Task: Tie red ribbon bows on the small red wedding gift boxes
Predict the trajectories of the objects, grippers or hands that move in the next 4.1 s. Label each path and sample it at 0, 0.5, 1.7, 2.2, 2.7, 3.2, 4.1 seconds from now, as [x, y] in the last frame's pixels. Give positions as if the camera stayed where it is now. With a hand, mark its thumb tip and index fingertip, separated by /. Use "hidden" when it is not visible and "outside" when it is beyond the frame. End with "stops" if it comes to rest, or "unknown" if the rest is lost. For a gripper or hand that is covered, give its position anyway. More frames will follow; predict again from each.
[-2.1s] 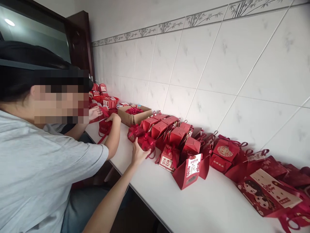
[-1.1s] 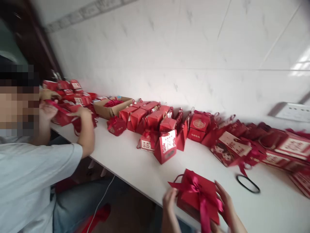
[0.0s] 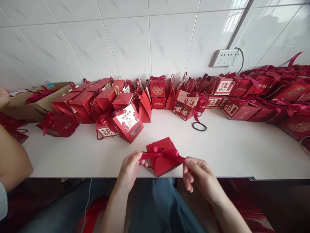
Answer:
small red gift box with ribbon bow and cord handles: [163, 157] [166, 156] [163, 158] [162, 161] [162, 166] [159, 168] [165, 166]
left hand: [143, 152]/[139, 165] [107, 146]/[107, 149] [116, 130]/[114, 136] [155, 157]/[144, 160] [154, 164]/[140, 175] [147, 161]/[135, 173] [150, 165]/[142, 181]
right hand: [183, 157]/[183, 172] [228, 138]/[239, 148] [259, 230]/[244, 223] [174, 169]/[179, 171] [176, 155]/[185, 169] [176, 159]/[187, 166] [178, 158]/[183, 172]

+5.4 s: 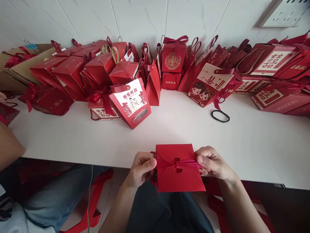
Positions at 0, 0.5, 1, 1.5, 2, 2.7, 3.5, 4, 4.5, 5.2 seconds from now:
small red gift box with ribbon bow and cord handles: [178, 168] [178, 166] [177, 166] [177, 165] [177, 164] [177, 164] [174, 165] [180, 188] [179, 189] [177, 190]
left hand: [156, 159]/[147, 175] [155, 158]/[150, 175] [153, 161]/[148, 174] [154, 159]/[149, 172] [156, 159]/[148, 172] [155, 159]/[149, 174] [156, 165]/[142, 173] [162, 157]/[154, 172] [153, 178]/[159, 176] [162, 156]/[167, 165]
right hand: [196, 157]/[209, 169] [197, 156]/[205, 172] [195, 156]/[207, 170] [195, 156]/[203, 172] [194, 157]/[203, 170] [195, 161]/[197, 172] [195, 164]/[203, 172] [187, 159]/[184, 169] [175, 160]/[166, 166] [172, 161]/[164, 164]

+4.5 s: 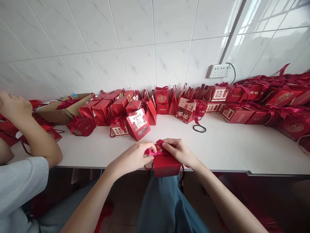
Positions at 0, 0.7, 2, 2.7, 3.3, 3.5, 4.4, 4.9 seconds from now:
small red gift box with ribbon bow and cord handles: [166, 161] [165, 161] [165, 161] [167, 160] [160, 156] [162, 154] [164, 153] [163, 152]
left hand: [152, 156]/[155, 156] [155, 140]/[158, 147] [162, 147]/[165, 153] [160, 148]/[164, 157] [151, 148]/[157, 148] [156, 150]/[164, 153] [153, 151]/[155, 154] [154, 151]/[154, 157]
right hand: [161, 142]/[159, 150] [162, 148]/[158, 150] [166, 147]/[163, 146] [169, 154]/[167, 153] [160, 149]/[159, 149] [166, 149]/[164, 148] [175, 149]/[173, 153] [166, 150]/[173, 155]

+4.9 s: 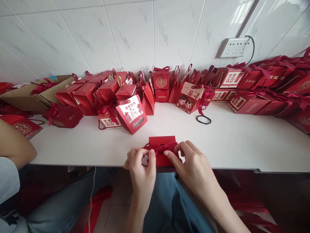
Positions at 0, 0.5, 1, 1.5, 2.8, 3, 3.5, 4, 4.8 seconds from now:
small red gift box with ribbon bow and cord handles: [163, 153] [163, 154] [163, 154] [163, 154] [165, 154] [166, 156] [166, 156] [155, 140] hidden
left hand: [151, 151]/[152, 159] [153, 151]/[153, 161] [150, 149]/[151, 159] [147, 148]/[144, 159] [148, 149]/[145, 160] [151, 172]/[138, 157] [132, 145]/[128, 136] [147, 137]/[146, 131] [267, 193]/[278, 204]
right hand: [167, 152]/[175, 156] [168, 147]/[175, 156] [174, 148]/[180, 157] [177, 145]/[183, 157] [178, 148]/[186, 156] [200, 139]/[190, 146] [186, 150]/[184, 144] [150, 154]/[163, 123] unknown

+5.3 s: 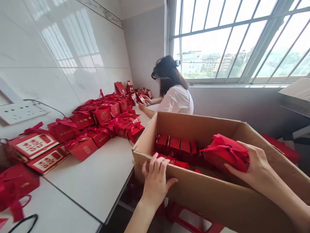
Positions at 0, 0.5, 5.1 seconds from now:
small red gift box with ribbon bow and cord handles: [198, 165] [207, 152] hidden

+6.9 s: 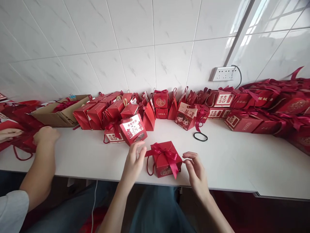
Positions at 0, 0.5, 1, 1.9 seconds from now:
second small red gift box with ribbon bow and cord handles: [166, 159] [162, 161] [159, 162] [159, 155]
left hand: [144, 149]/[146, 145] [155, 174]/[153, 189] [116, 153]/[114, 163] [111, 149]/[107, 156]
right hand: [188, 160]/[183, 158] [176, 164]/[181, 179] [199, 144]/[207, 155] [218, 146]/[228, 158]

